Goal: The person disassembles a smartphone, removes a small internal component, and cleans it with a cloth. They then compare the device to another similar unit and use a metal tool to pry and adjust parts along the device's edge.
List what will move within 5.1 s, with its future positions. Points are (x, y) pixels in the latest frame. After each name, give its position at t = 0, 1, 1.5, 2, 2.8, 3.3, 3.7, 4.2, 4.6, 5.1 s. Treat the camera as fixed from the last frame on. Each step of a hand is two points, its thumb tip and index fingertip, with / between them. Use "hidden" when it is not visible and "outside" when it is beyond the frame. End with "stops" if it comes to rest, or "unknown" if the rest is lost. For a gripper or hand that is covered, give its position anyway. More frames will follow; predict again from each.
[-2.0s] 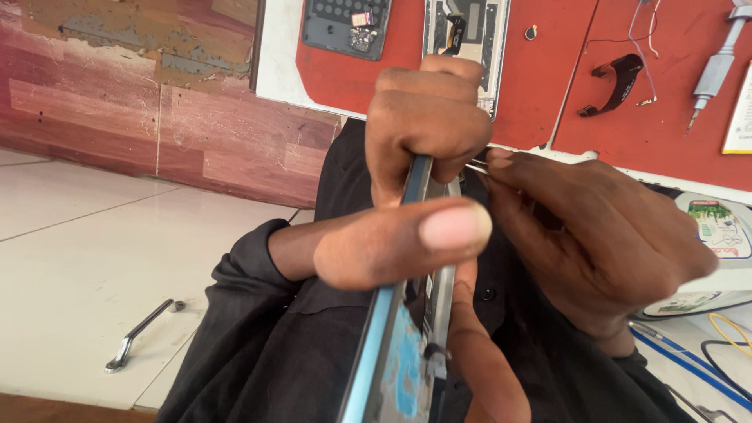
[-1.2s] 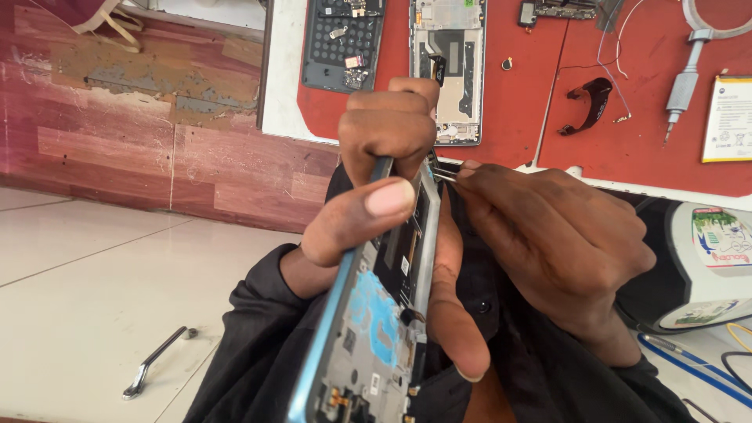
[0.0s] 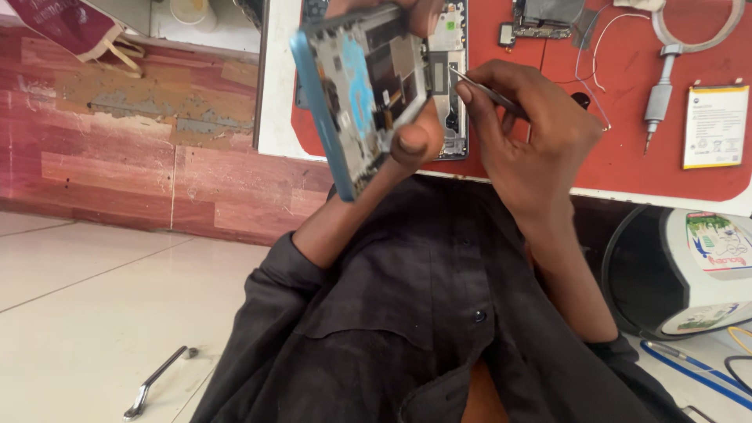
blue phone frame with blue thermal paste: (367, 92) (393, 112) (405, 122) (407, 124) (439, 136) (431, 147) (431, 146) (440, 157) (432, 151) (429, 149)
metal tweezers: (499, 100) (470, 100) stops
left hand: (404, 70)/(407, 86) (446, 152)/(407, 139) (443, 166)/(433, 113) (447, 172)/(451, 86) (468, 176)/(451, 35) (451, 158)/(449, 44) (464, 181)/(451, 46) (458, 165)/(456, 51) (462, 178)/(451, 51) (461, 183)/(446, 49)
right hand: (467, 83)/(478, 79) (444, 91)/(454, 77) (445, 90)/(454, 76) (442, 91)/(452, 78) (435, 96)/(449, 84) (439, 97)/(453, 84) (438, 96)/(451, 84) (440, 98)/(456, 87) (439, 97)/(453, 84) (434, 98)/(450, 85)

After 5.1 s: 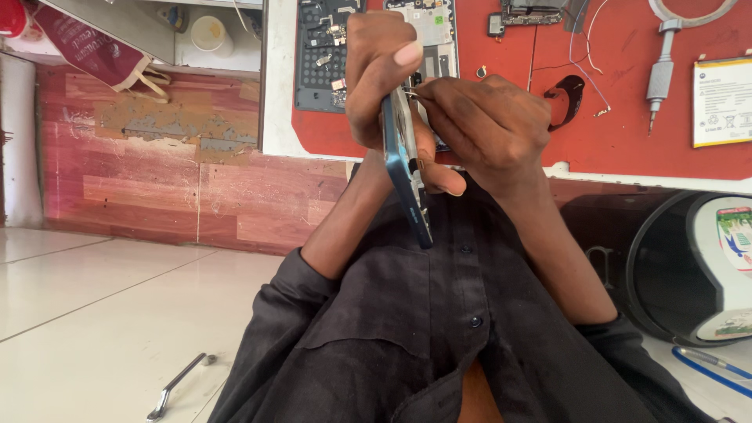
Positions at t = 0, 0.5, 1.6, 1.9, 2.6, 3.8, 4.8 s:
blue phone frame with blue thermal paste: (403, 155) (399, 152) (400, 155) (400, 152) (357, 123) (362, 127) (381, 143)
metal tweezers: (448, 105) (448, 107) (447, 108) (449, 107) (467, 98) (469, 97) (468, 108)
left hand: (439, 186)/(410, 56) (444, 190)/(409, 52) (430, 174)/(413, 58) (437, 187)/(414, 52) (398, 202)/(386, 37) (394, 199)/(388, 37) (419, 207)/(402, 53)
right hand: (414, 103)/(429, 89) (415, 104)/(427, 89) (423, 100)/(429, 86) (425, 95)/(431, 86) (429, 97)/(435, 83) (441, 93)/(438, 79) (435, 97)/(441, 84)

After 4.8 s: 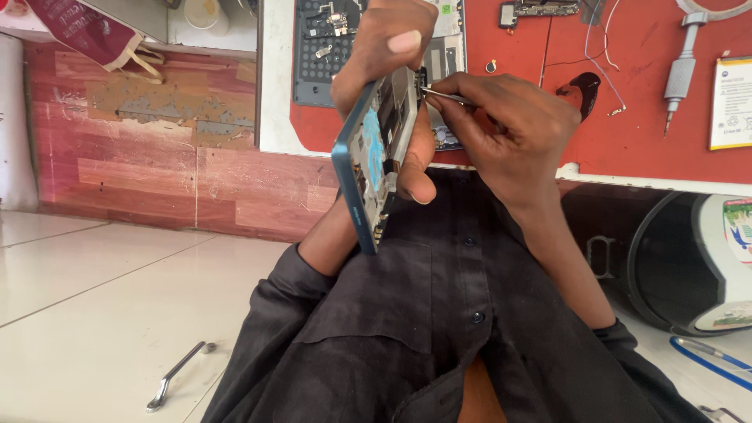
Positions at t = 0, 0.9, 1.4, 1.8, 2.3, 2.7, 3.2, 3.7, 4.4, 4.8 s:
blue phone frame with blue thermal paste: (378, 143) (377, 136) (361, 118) (347, 95) (340, 81) (351, 99) (371, 125) (357, 95) (440, 70) (486, 61)
metal tweezers: (472, 105) (478, 95) (482, 91) (483, 93) (481, 99) (482, 95) (518, 102) (537, 101) (575, 98) (590, 149)
small flex cable component: (422, 85) (422, 81) (423, 83) (425, 88) (427, 92) (430, 92) (444, 109) (498, 97) (564, 81) (535, 73)
left hand: (418, 211)/(402, 47) (406, 202)/(400, 32) (387, 197)/(387, 27) (344, 169)/(362, 20) (325, 154)/(379, 24) (368, 181)/(380, 19) (404, 214)/(412, 37) (387, 167)/outside (530, 110)/(527, 80) (519, 88)/(512, 74)
right hand: (437, 92)/(444, 78) (445, 91)/(447, 76) (440, 88)/(442, 80) (440, 91)/(443, 80) (442, 94)/(446, 84) (453, 89)/(451, 76) (482, 101)/(458, 100) (512, 100)/(525, 95) (565, 109)/(584, 102) (565, 97)/(587, 88)

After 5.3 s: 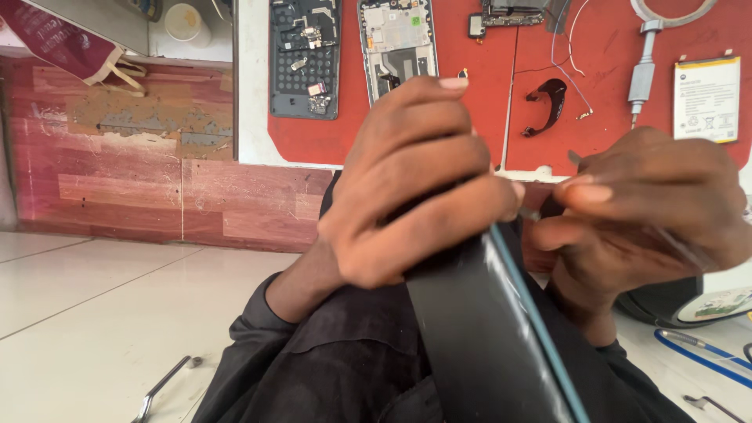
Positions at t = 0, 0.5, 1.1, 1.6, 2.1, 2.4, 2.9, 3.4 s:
blue phone frame with blue thermal paste: (482, 300) (470, 294) (476, 67) (630, 49) (675, 35) (643, 47) stops
metal tweezers: (646, 217) (630, 234) (686, 200) (718, 179) (705, 174) (718, 152) (488, 182) (496, 172)
small flex cable component: (529, 215) (525, 242) (678, 147) outside outside (688, 91) (422, 183) (432, 174)
silver phone frame with green sticker: (398, 59) (398, 59) (398, 59) (398, 59) (398, 59) (398, 59) (398, 59) (396, 102)
left hand: (515, 226)/(507, 176) (511, 222)/(507, 221) (531, 43)/outside (626, 77)/outside (597, 93)/(637, 33) (569, 81)/(596, 49) (394, 13)/(369, 7) (396, 14)/outside
right hand: (533, 232)/(587, 189) (511, 223)/(545, 232) outside/(746, 138) outside outside (701, 105)/(718, 107) (440, 195)/(441, 187) (448, 177)/(451, 172)

